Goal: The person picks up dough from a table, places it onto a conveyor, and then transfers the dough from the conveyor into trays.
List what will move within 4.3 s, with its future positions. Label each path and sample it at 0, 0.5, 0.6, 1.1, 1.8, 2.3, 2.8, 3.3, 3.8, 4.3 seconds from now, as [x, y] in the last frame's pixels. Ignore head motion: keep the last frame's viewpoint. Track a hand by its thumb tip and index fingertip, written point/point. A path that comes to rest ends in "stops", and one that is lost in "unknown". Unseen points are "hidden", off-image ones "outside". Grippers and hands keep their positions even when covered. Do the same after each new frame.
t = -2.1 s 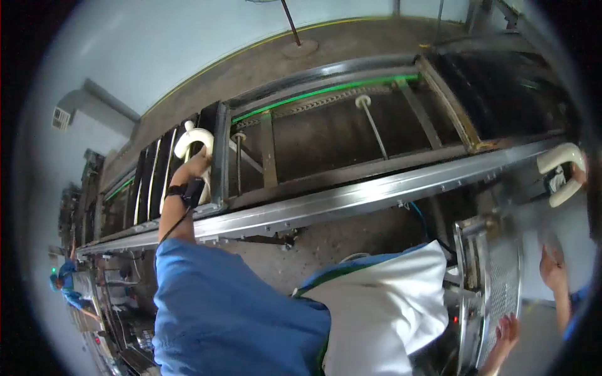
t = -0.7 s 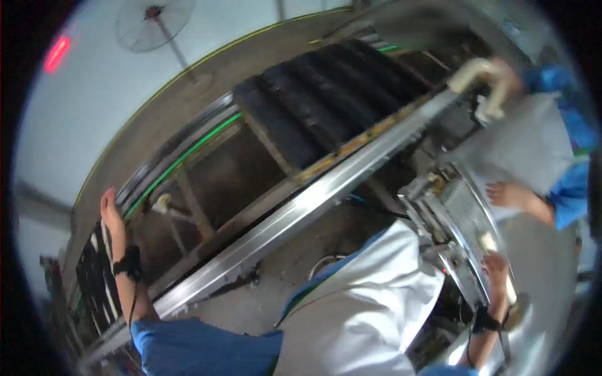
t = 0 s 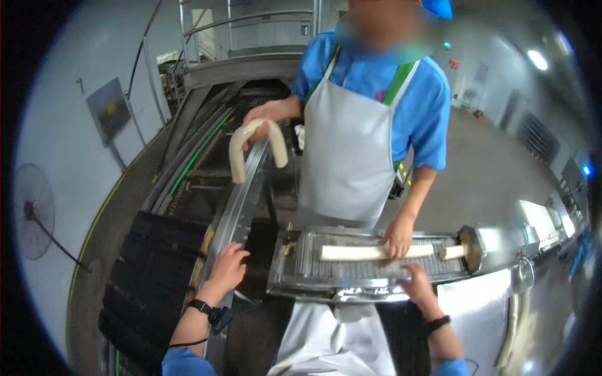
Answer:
white dough log: [453, 252] [453, 252] [453, 252] [444, 252] [469, 318] [482, 318] [489, 321] stops
white dough log: hidden hidden hidden hidden hidden [452, 251] [452, 251] [441, 251] [456, 291] [474, 312]
right hand: [400, 282]/[404, 268] [406, 260]/[404, 244] [411, 261]/[410, 243] [423, 267]/[427, 257] [469, 336]/[479, 329] [479, 313]/[486, 312] [442, 269]/[455, 256] [417, 253]/[414, 246] [464, 321]/[470, 316] [472, 329]/[489, 326]

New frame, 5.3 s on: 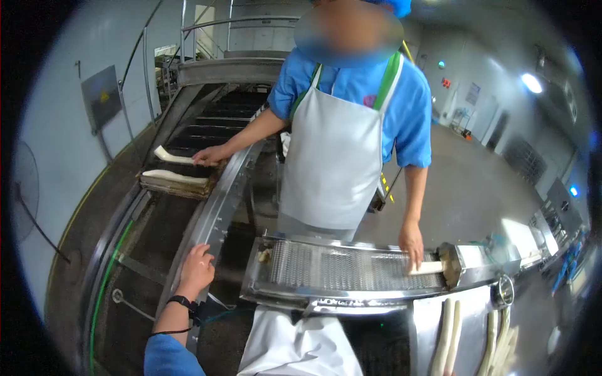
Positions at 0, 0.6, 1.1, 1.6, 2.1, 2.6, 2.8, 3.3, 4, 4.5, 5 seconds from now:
white dough log: [454, 337] [454, 332] [444, 328] [376, 263] [128, 230] [128, 230] [128, 230] [133, 243] [127, 250] [116, 243] [116, 243]
white dough log: [444, 337] [443, 332] [434, 326] [366, 258] [147, 201] [147, 201] [147, 201] [147, 201] [147, 201] [149, 217] [153, 186]
white dough log: hidden hidden hidden hidden hidden [427, 269] [429, 254] [428, 251] [261, 139] [168, 183] [168, 183]
left hand: [209, 265]/[212, 260] [209, 265]/[210, 259] [209, 263]/[210, 258] [211, 254]/[213, 248] [213, 266]/[214, 262] [213, 252]/[214, 249] [218, 239]/[219, 237] [125, 201]/[117, 201] [111, 213]/[101, 205] [124, 214]/[126, 199] [132, 185]/[127, 175]
right hand: outside/[451, 368] [434, 363]/[448, 357] [421, 348]/[425, 348] [423, 254]/[408, 250] [342, 285]/[325, 227] [395, 283]/[398, 266] [401, 264]/[402, 245] [404, 257]/[404, 252] [313, 106]/[308, 102] [287, 159]/[281, 156] [303, 162]/[299, 161]

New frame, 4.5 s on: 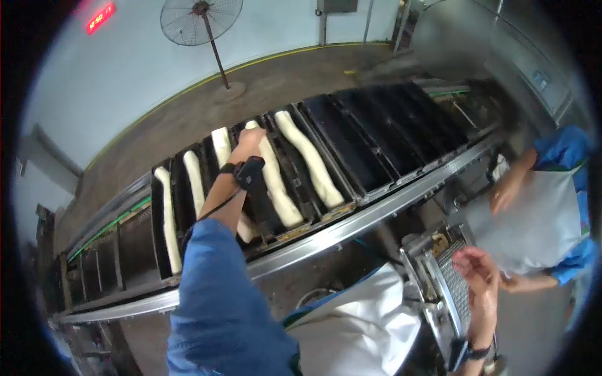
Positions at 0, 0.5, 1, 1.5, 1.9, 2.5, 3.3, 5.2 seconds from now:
white dough log: [229, 174] [229, 174] [233, 172] [264, 166] [365, 132] [365, 132] [365, 132] [356, 114]
white dough log: [273, 179] [274, 169] [374, 122] stops
white dough log: [169, 221] [169, 221] [169, 221] [169, 221] [169, 221] [291, 159] [272, 121] [272, 121]
white dough log: [197, 188] [197, 188] [197, 188] [197, 188] [197, 188] [197, 188] [308, 146] [267, 127]
left hand: [255, 146]/[265, 130] [266, 133]/[266, 116] [248, 190]/[235, 193] [296, 194]/[280, 201] [303, 135]/[300, 131] [291, 115]/[285, 103] [303, 112]/[299, 102] [333, 139]/[323, 131]
right hand: [468, 270]/[469, 250] [486, 250]/[484, 241] [517, 268]/[517, 263] [513, 263]/[514, 257] [496, 258]/[497, 248] [493, 262]/[493, 254] [499, 243]/[497, 235] [526, 195]/[523, 192]

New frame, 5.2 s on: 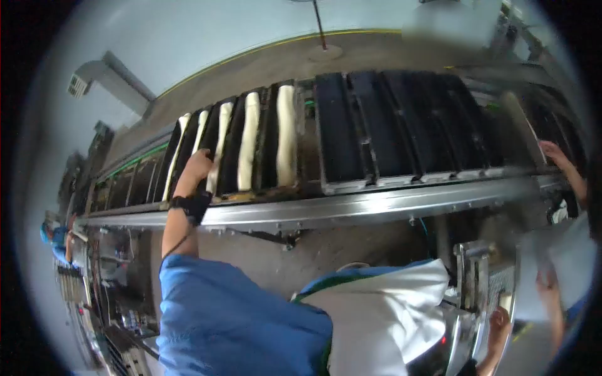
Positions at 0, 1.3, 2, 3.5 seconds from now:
white dough log: [220, 146] [292, 138] hidden hidden
left hand: [208, 165]/[213, 153] [378, 97]/[379, 84] [551, 175]/[536, 144] [556, 175]/[541, 143]
right hand: [495, 316]/[497, 309] [536, 330]/[539, 326] outside unknown

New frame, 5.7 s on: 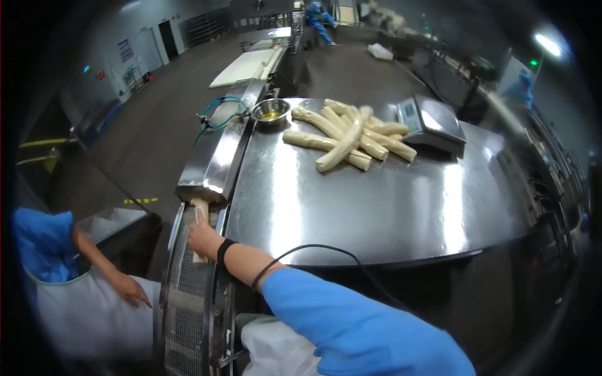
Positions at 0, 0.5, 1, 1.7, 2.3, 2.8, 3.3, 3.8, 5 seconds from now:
white dough log: hidden [217, 236] [88, 365] hidden hidden hidden hidden hidden hidden
white dough log: hidden hidden hidden [164, 247] [164, 247] [166, 256] [154, 285] [325, 210] [246, 221]

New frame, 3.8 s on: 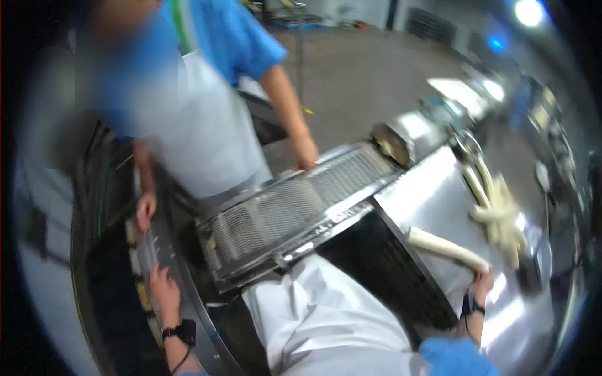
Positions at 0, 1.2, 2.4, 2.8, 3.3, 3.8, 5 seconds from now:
white dough log: [450, 250] [434, 219] [417, 224] [415, 236] [414, 239] [418, 231] [110, 239]
left hand: [169, 282]/[166, 270] [174, 285]/[171, 279] [172, 288]/[170, 283] [172, 289]/[170, 284] [172, 287]/[171, 281] [170, 287]/[167, 280] [143, 287]/[133, 307]
right hand: [485, 266]/[486, 262] [427, 213]/[427, 203] [434, 234]/[437, 230] [443, 242]/[432, 248] [439, 246]/[430, 245] [438, 238]/[429, 241] [116, 259]/[108, 240]

